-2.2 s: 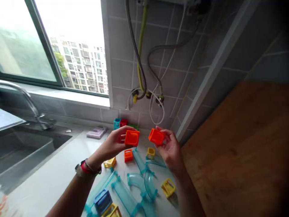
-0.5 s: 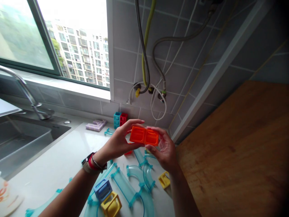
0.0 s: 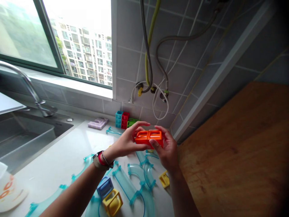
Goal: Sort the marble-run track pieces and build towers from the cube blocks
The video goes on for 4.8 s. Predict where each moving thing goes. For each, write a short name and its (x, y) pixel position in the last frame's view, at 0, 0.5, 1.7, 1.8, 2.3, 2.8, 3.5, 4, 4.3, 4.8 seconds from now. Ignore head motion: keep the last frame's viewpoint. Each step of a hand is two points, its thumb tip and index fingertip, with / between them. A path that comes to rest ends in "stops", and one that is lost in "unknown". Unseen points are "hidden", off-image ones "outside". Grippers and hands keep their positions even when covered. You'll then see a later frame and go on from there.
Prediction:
orange cube block: (142, 137) (149, 141) (97, 109) (86, 107) (102, 113) (124, 127) (131, 131) (132, 137) (129, 132) (129, 133)
orange cube block: (156, 138) (161, 137) (96, 96) (81, 94) (104, 100) (137, 127) (144, 130) (143, 133) (139, 131) (139, 132)
orange cube block: hidden hidden (127, 148) (127, 148) (133, 137) (159, 130) (162, 128) (155, 128) (151, 131) (151, 133)
left hand: (151, 148)/(151, 126) (156, 147)/(158, 131) (93, 103)/(97, 98) (80, 99)/(86, 96) (101, 107)/(105, 101) (131, 136)/(136, 121) (140, 137)/(144, 123) (142, 137)/(145, 126) (142, 141)/(144, 126) (141, 141)/(143, 126)
right hand: (151, 140)/(156, 127) (154, 133)/(161, 125) (126, 152)/(126, 138) (127, 151)/(127, 138) (138, 135)/(137, 134) (165, 138)/(166, 129) (165, 135)/(166, 127) (158, 134)/(159, 127) (146, 139)/(155, 126) (144, 140)/(153, 128)

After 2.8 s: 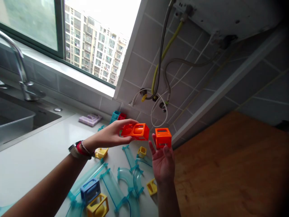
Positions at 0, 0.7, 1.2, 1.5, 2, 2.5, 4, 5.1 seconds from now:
orange cube block: (128, 130) (134, 134) (134, 140) (132, 135) (132, 136) (133, 137) (108, 121) hidden
orange cube block: (140, 131) (147, 135) (145, 138) (142, 136) (141, 137) (141, 137) (109, 116) hidden
orange cube block: (163, 137) (166, 137) (158, 136) (154, 137) (153, 139) (152, 140) (110, 109) hidden
left hand: (135, 139)/(140, 125) (143, 142)/(147, 129) (144, 142)/(147, 131) (144, 145)/(147, 131) (143, 145)/(146, 131) (145, 148)/(147, 132) (112, 116)/(107, 109) unknown
right hand: (166, 146)/(166, 138) (166, 143)/(166, 136) (159, 142)/(159, 135) (147, 144)/(155, 133) (145, 145)/(153, 135) (147, 147)/(158, 133) (158, 147)/(161, 136) (176, 149)/(171, 145)

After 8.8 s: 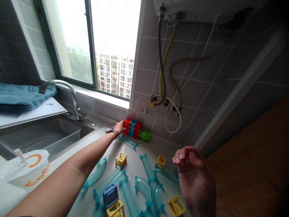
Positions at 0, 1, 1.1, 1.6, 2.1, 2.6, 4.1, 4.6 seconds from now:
yellow cube block: (116, 210) (116, 210) (116, 210) (116, 210) (116, 210) (115, 216) outside (159, 211)
left hand: (127, 127)/(126, 124) (71, 205)/outside (73, 202)/outside (84, 215)/outside outside outside/(116, 202) (125, 156)/(125, 150) (119, 155)/(119, 151)
right hand: (191, 153)/(186, 151) (158, 176)/(155, 169) (153, 192)/(151, 184) outside outside outside/(110, 212) outside outside

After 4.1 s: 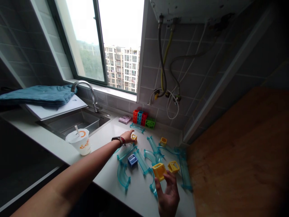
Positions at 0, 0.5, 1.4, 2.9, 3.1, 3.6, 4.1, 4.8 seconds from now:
yellow cube block: (159, 171) (160, 165) (156, 170) (146, 142) (148, 142) (147, 132) (149, 129) (142, 133)
yellow cube block: (134, 138) (130, 136) (127, 137) (125, 131) (130, 133) (129, 129) (132, 131) (133, 133)
left hand: (136, 137)/(135, 133) (131, 136)/(130, 133) (128, 141)/(127, 134) (123, 131)/(121, 122) (129, 132)/(130, 126) (129, 132)/(128, 125) (132, 136)/(131, 132) (136, 139)/(135, 135)
right hand: (157, 181)/(164, 177) (159, 172)/(165, 166) (159, 174)/(162, 170) (143, 146)/(150, 146) (145, 145)/(151, 143) (142, 134)/(150, 126) (147, 134)/(151, 125) (142, 137)/(144, 129)

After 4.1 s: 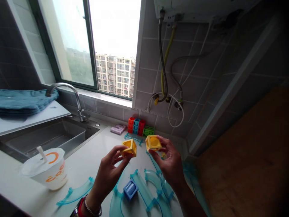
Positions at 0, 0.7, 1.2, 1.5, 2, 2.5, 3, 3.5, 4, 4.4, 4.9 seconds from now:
yellow cube block: (153, 143) (143, 150) (142, 151) (146, 157) (144, 159) (148, 156) (142, 160) (132, 157) (135, 159) (129, 156) (124, 159)
yellow cube block: (130, 148) (132, 150) (130, 151) (133, 156) (132, 156) (136, 150) (130, 155) (122, 150) (124, 150) (120, 149) (115, 151)
left hand: (130, 156)/(128, 150) (136, 160)/(134, 153) (135, 162)/(130, 155) (135, 166)/(132, 160) (132, 166)/(131, 157) (135, 158)/(128, 144) (132, 161)/(132, 151) (127, 154)/(125, 147) (128, 157)/(126, 146) (121, 154)/(122, 145) (116, 156)/(119, 146)
right hand: (151, 151)/(156, 137) (144, 156)/(147, 143) (142, 158)/(146, 143) (143, 167)/(142, 149) (138, 169)/(141, 153) (144, 156)/(146, 148) (137, 161)/(139, 153) unknown

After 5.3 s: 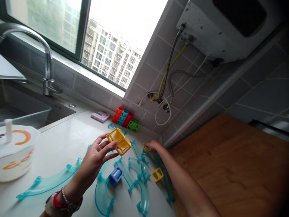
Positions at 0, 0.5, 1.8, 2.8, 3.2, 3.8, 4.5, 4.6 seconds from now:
yellow cube block: (123, 145) (126, 147) (131, 153) (134, 151) (134, 153) (131, 155) stops
yellow cube block: (115, 137) (117, 138) (125, 144) (127, 143) (126, 145) (122, 146) stops
yellow cube block: (147, 148) (147, 143) (151, 136) (144, 142) (142, 143) (140, 144) (139, 145) (138, 146)
left hand: (118, 142)/(114, 134) (120, 142)/(116, 135) (127, 146)/(123, 139) (133, 149)/(127, 139) (134, 151)/(129, 143) (130, 148)/(128, 143) (132, 149)/(126, 142) (132, 150)/(127, 141)
right hand: (143, 144)/(149, 149) (145, 144)/(149, 141) (155, 135)/(152, 135) (147, 140)/(146, 139) (144, 142)/(143, 142) (134, 150)/(139, 137) (131, 152)/(138, 138) (129, 153)/(137, 139)

